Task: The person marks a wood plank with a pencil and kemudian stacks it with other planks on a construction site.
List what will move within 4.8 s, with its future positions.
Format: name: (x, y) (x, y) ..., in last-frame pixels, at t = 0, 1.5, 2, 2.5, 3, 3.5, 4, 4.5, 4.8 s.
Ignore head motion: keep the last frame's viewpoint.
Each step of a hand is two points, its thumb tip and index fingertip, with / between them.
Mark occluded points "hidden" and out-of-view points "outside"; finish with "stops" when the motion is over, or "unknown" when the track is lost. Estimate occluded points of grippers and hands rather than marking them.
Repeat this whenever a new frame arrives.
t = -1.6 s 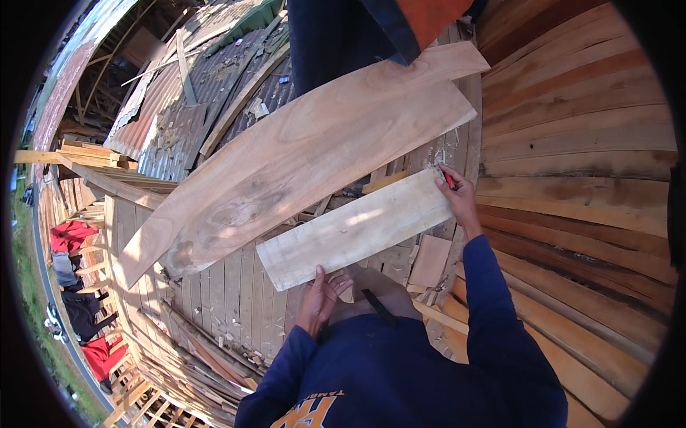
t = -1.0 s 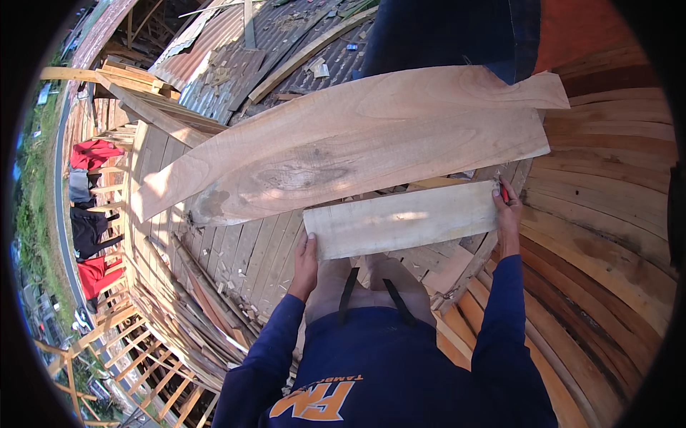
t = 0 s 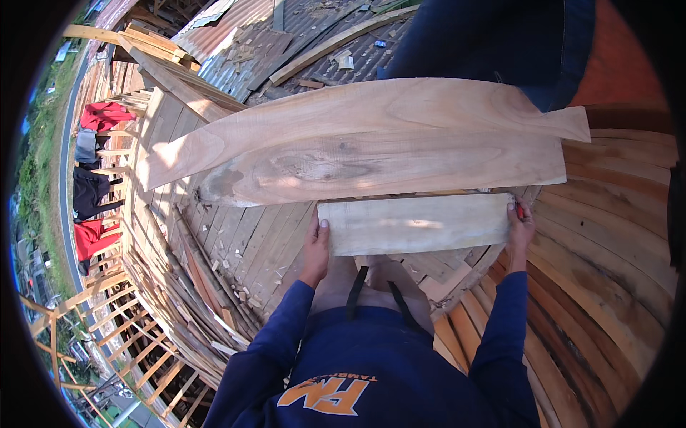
wide plank with dark knot: (384, 166) (384, 166) (384, 166) (384, 166) (384, 178) (377, 164) (370, 108) (387, 104) (400, 115)
medium pinkish plank: hidden hidden hidden hidden hidden hidden (365, 168) (379, 165) (417, 168)
red pencil: (520, 211) (517, 211) (520, 212) (529, 214) (476, 132) (443, 134) (459, 89) (460, 83) (489, 115)
right hand: (509, 204)/(515, 195) (507, 210)/(514, 201) (509, 208)/(517, 207) (517, 206)/(523, 209) (453, 162)/(462, 124) (446, 192)/(429, 128) (461, 144)/(446, 92) (465, 132)/(450, 82) (476, 141)/(484, 106)

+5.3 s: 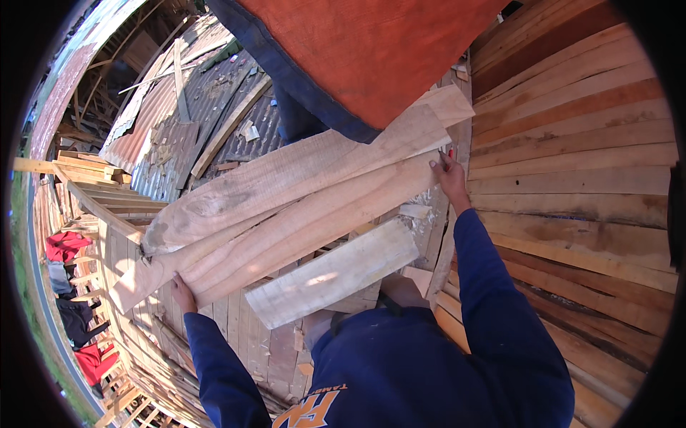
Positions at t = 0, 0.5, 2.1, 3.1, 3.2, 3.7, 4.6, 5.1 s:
medium pinkish plank: (311, 225) (313, 231) (327, 222) (318, 229) (318, 229) (309, 234) (311, 237) (298, 241)
red pencil: (446, 158) (447, 167) (433, 159) (423, 161) (422, 160) (421, 161) (421, 163) (430, 159)
left hand: (173, 272)/(176, 273) (172, 277)/(175, 277) (213, 242)/(193, 231) (176, 289)/(171, 296) (176, 289)/(171, 296) (174, 294)/(170, 297) (177, 295)/(163, 301) (350, 249)/(327, 225)
right hand: (432, 162)/(441, 154) (430, 175)/(438, 165) (423, 158)/(425, 150) (414, 162)/(414, 154) (415, 162)/(414, 154) (412, 164)/(412, 155) (414, 165)/(412, 159) (416, 161)/(420, 150)

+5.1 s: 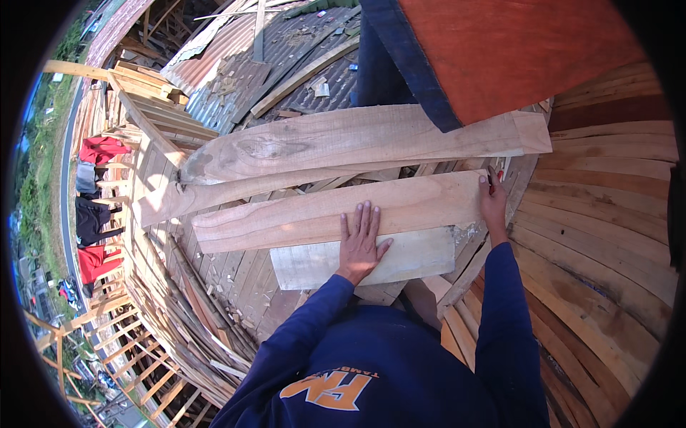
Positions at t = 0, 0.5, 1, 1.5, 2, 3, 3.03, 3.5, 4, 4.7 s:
wide plank with dark knot: (354, 139) (354, 139) (354, 139) (354, 142) (346, 140) (339, 183) (340, 188) (344, 227) (352, 225) (357, 215)
medium pinkish plank: (341, 214) (326, 212) (341, 218) stops
red pencil: (495, 179) (515, 177) (535, 177) (537, 159) (537, 145) (535, 156) (534, 161) (534, 211) (526, 208) (520, 202)
left hand: (390, 240)/(376, 208) (396, 238)/(381, 206) (236, 188)/(226, 174) (184, 194)/(179, 191) (196, 174)/(186, 174) (192, 222)/(191, 216) (192, 229)/(191, 223) (203, 257)/(203, 250) (200, 252)/(204, 246) (196, 250)/(201, 245)
right hand: (482, 177)/(488, 167) (490, 179)/(504, 165) (512, 171)/(520, 164) (510, 145)/(527, 146) (506, 140)/(523, 140) (506, 164)/(517, 154) (505, 170)/(516, 159) (505, 217)/(516, 205) (505, 212)/(511, 204) (502, 205)/(503, 197)

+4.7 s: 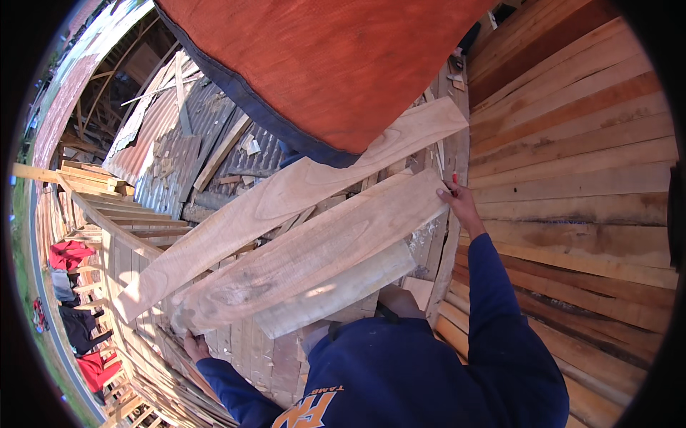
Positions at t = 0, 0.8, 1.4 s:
wide plank with dark knot: (316, 251) (292, 264) (309, 267)
red pencil: (454, 181) (460, 175) (454, 166)
left hand: (184, 329)/(187, 323) (192, 324)/(191, 317) (175, 342)/(176, 332)
right hand: (438, 190)/(437, 184) (450, 180)/(447, 177) (450, 176)/(444, 175)

